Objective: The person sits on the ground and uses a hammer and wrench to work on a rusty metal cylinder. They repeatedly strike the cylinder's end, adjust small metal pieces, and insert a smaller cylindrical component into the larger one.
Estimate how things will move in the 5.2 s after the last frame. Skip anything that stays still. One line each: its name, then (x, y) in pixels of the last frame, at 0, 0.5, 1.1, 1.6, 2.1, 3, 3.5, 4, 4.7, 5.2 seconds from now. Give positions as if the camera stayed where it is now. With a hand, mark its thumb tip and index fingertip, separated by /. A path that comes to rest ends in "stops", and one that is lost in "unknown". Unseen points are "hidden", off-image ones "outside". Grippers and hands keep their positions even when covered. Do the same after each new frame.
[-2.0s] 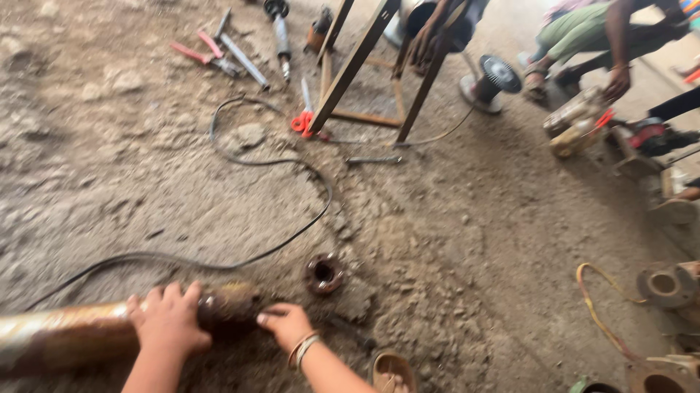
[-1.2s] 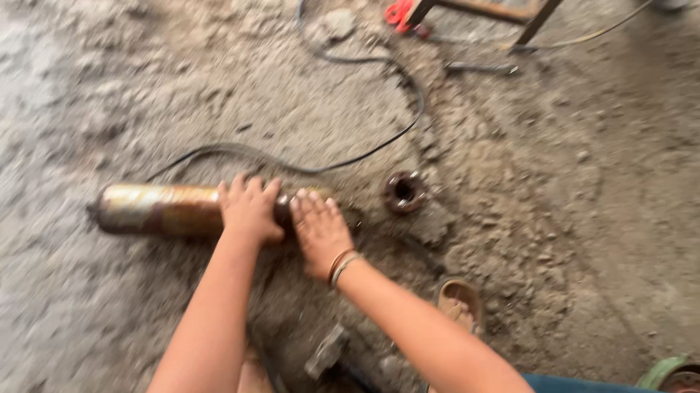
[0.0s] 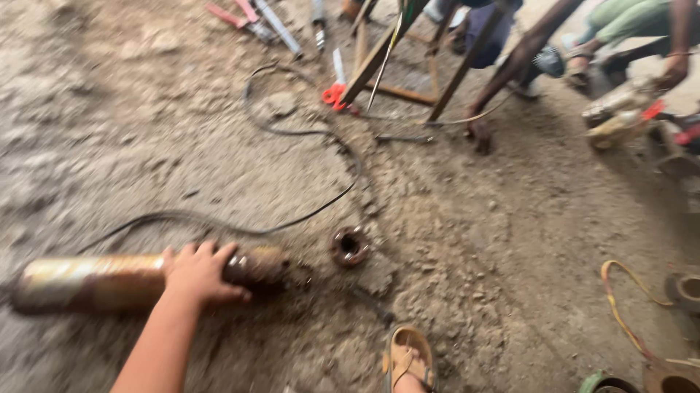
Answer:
black-handled hammer: hidden outside (343, 283) (315, 256) (329, 236) (333, 241) (326, 242) (348, 319) outside (317, 247)
cup-shaped metal end cap: (265, 269) (269, 267) (272, 275) (274, 279) (279, 276) stops
left hand: (248, 301)/(233, 242) (251, 298)/(235, 240) (249, 305)/(243, 248) (247, 313)/(240, 263) (247, 308)/(241, 263) (247, 307)/(244, 257) (248, 305)/(242, 261) (247, 304)/(242, 260) (225, 299)/(242, 250) (234, 309)/(237, 251)
right hand: outside/(337, 377) outside (332, 275)/(338, 281) (312, 262)/(321, 260) (330, 235)/(340, 245) (339, 242)/(349, 249) (332, 237)/(341, 246) (336, 315)/(347, 317) outside (329, 257)/(334, 267)

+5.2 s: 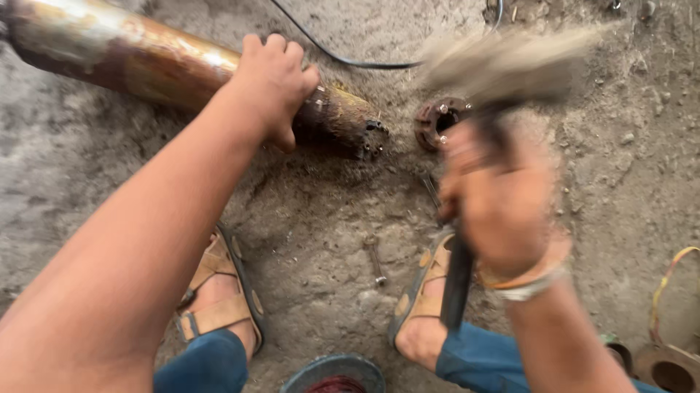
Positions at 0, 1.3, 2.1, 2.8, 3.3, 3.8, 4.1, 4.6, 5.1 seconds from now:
large rusty metal cylinder: (162, 68) (170, 73) (173, 70) (163, 81) (158, 92) (163, 101) (154, 113) (154, 115) (157, 119)
black-handled hammer: (489, 136) (405, 176) (402, 224) (322, 277) (322, 277) (322, 277) (325, 269) (335, 284) (505, 173)
cup-shaped metal end cap: (345, 122) (348, 128) (349, 129) (343, 134) (332, 157) (338, 157) (332, 164) (328, 166) (329, 170)
left hand: (284, 146)/(302, 77) (290, 143)/(299, 89) (287, 143)/(294, 92) (277, 139)/(304, 89) (275, 155)/(302, 106) (273, 174)/(297, 107) (267, 183)/(287, 132) (265, 175)/(290, 125) (267, 177)/(290, 130)
right hand: (454, 144)/(449, 158) (394, 126)/(404, 138) (387, 220)/(396, 213) (336, 182)/(349, 97) (331, 194)/(335, 116) (344, 230)/(358, 172) (321, 287)/(336, 269) (325, 296)/(343, 266) (469, 198)/(463, 191)

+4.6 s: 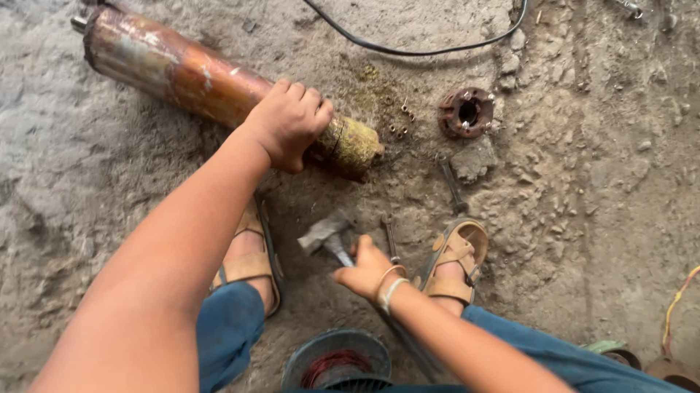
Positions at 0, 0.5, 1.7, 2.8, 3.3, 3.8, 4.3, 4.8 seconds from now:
large rusty metal cylinder: (202, 85) (205, 90) (213, 84) (221, 79) (224, 80) (222, 80) (225, 84) (226, 86)
black-handled hammer: (350, 262) (525, 132) (421, 192) (426, 194) (418, 203) (425, 188) (441, 179) (391, 256)
cup-shaped metal end cap: (353, 147) (353, 151) (348, 159) stops
right hand: (339, 274)/(358, 249) (489, 167)/(483, 164) (421, 163)/(431, 165) (409, 185)/(419, 186) (420, 189)/(423, 189) (409, 193)/(417, 179) (421, 191)/(430, 186) (389, 272)/(396, 265)

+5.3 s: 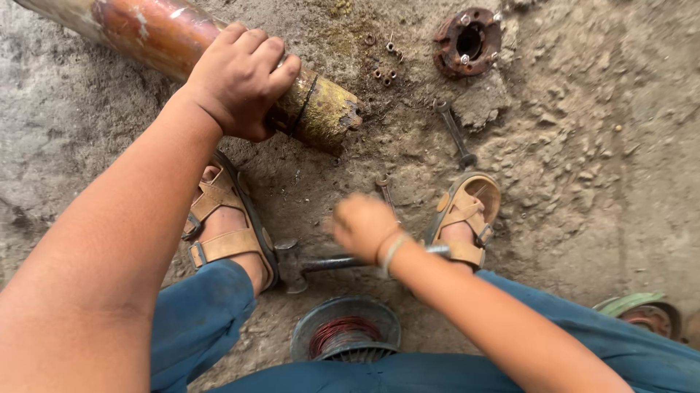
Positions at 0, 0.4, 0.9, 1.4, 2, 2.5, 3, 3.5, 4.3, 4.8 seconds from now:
large rusty metal cylinder: (159, 37) (175, 11) (201, 18) (227, 25) (178, 9) (158, 20) (161, 36) (230, 57) stops
cup-shaped metal end cap: (329, 116) (319, 123) (311, 123) (303, 129) (312, 125) (391, 147) (456, 141) (539, 90) (529, 95) (476, 107)
small rusty bearing plate: hidden hidden hidden hidden hidden (343, 122) (343, 122) (343, 122) (367, 114) (381, 109)
left hand: (265, 117)/(293, 58) (261, 122)/(285, 64) (258, 127)/(278, 66) (255, 120)/(268, 74) (261, 135)/(287, 69) (267, 134)/(295, 66) (285, 139)/(297, 62) (259, 11)/outside (340, 124)/(338, 111) (383, 132)/(368, 105)
right hand: (333, 223)/(343, 217) (337, 168)/(343, 162) (377, 94)/(386, 86) (339, 142)/(346, 121) (302, 169)/(324, 79) (383, 182)/(395, 110) (448, 178)/(464, 111) (511, 111)/(584, 79) (502, 118)/(572, 79) (461, 143)/(509, 73)

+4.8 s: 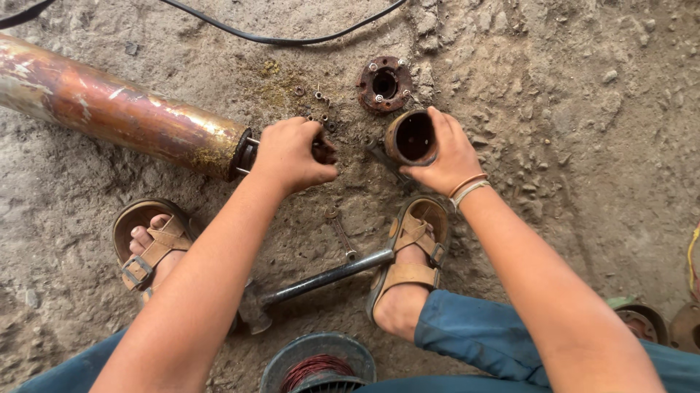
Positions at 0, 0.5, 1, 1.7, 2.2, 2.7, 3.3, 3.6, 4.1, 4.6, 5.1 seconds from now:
small rusty bearing plate: (324, 148) (395, 181) (408, 184) (456, 122) (463, 128) (438, 131) (437, 128) (422, 142) stops
left hand: (330, 169)/(314, 147) (398, 161)/(401, 165) (385, 175)/(406, 169) (357, 194)/(366, 191) (353, 191)/(362, 188) (349, 191)/(355, 187) (368, 184)/(372, 174) (364, 188)/(367, 180) (358, 185)/(361, 177) (326, 135)/(325, 128) (292, 124)/(290, 116)
right hand: (408, 172)/(436, 105) (404, 211)/(412, 142) (402, 213)/(408, 157) (453, 143)/(449, 112) (479, 142)/(456, 117) (442, 159)/(436, 122) (446, 137)/(437, 115) (434, 140)/(420, 125) (429, 140)/(433, 135) (406, 144)/(416, 141) (333, 110)/(324, 94)

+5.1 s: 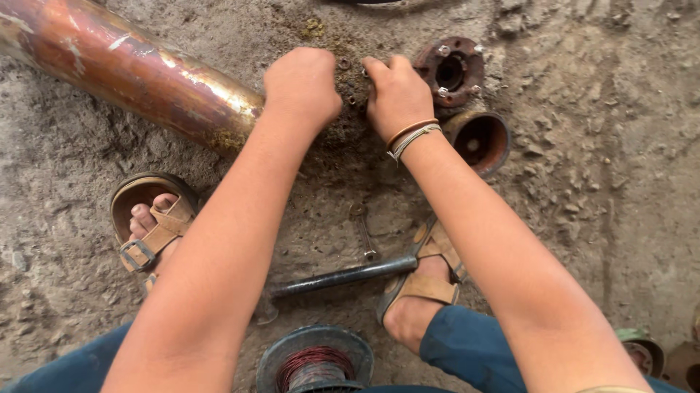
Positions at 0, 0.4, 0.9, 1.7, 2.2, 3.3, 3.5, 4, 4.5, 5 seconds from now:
handful of small metal nuts: (357, 87) (393, 86) (455, 84) (440, 135) (469, 117) hidden hidden hidden hidden (396, 104)
left hand: (324, 94)/(322, 84) (357, 112)/(358, 106) (367, 98)/(375, 84) (364, 91)/(358, 83) (469, 68)/(467, 42) (313, 26)/(318, 23) (320, 17)/(322, 21) (303, 4)/(310, 3) (295, 19)/(302, 10) (371, 76)/(381, 66)
right hand: (373, 85)/(366, 64) (381, 86)/(377, 73) (453, 64)/(450, 60) (457, 113)/(428, 102) (473, 85)/(462, 97) (374, 113)/(381, 104) (374, 113)/(380, 109) (376, 114)/(382, 107) (375, 113)/(379, 107) (395, 67)/(394, 78)

